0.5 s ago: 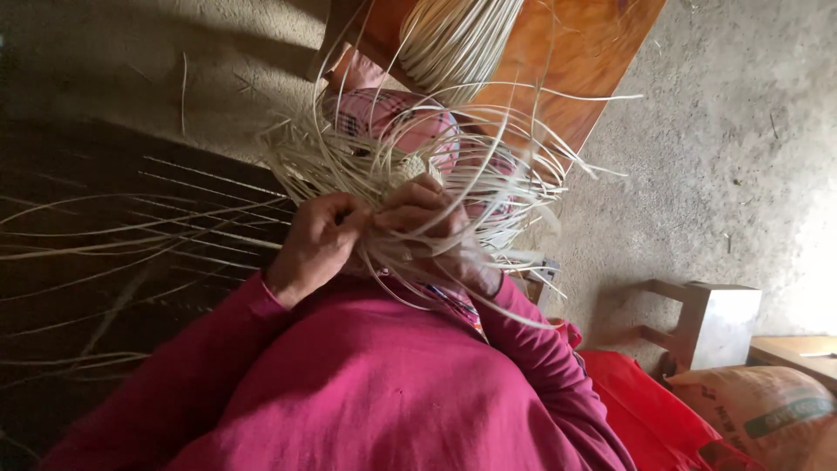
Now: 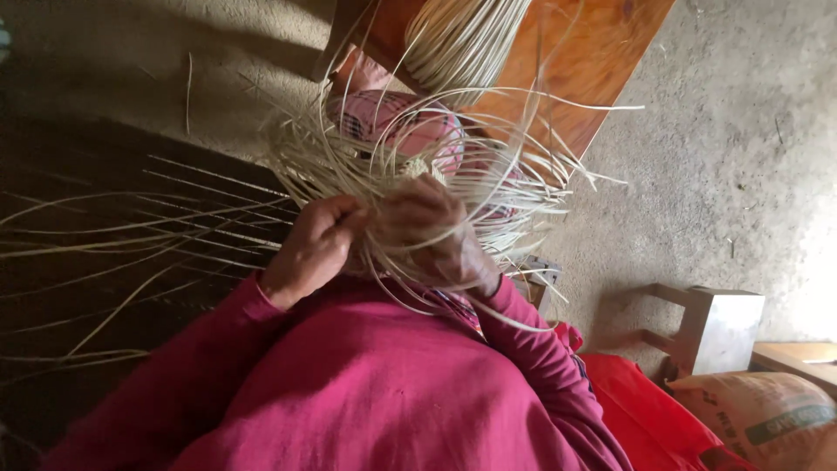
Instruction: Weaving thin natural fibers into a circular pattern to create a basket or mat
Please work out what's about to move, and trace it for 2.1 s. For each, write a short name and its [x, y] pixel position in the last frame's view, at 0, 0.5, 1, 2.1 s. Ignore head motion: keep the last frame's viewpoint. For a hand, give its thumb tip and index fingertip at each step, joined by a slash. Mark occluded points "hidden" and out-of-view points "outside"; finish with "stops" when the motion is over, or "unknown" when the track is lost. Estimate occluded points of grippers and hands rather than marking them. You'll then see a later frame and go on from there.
left hand: [370, 214]/[371, 238] [380, 213]/[377, 222] [386, 216]/[389, 220] [382, 214]/[389, 225]
right hand: [373, 237]/[372, 227] [375, 205]/[378, 182] [375, 219]/[379, 197] [399, 191]/[393, 199]

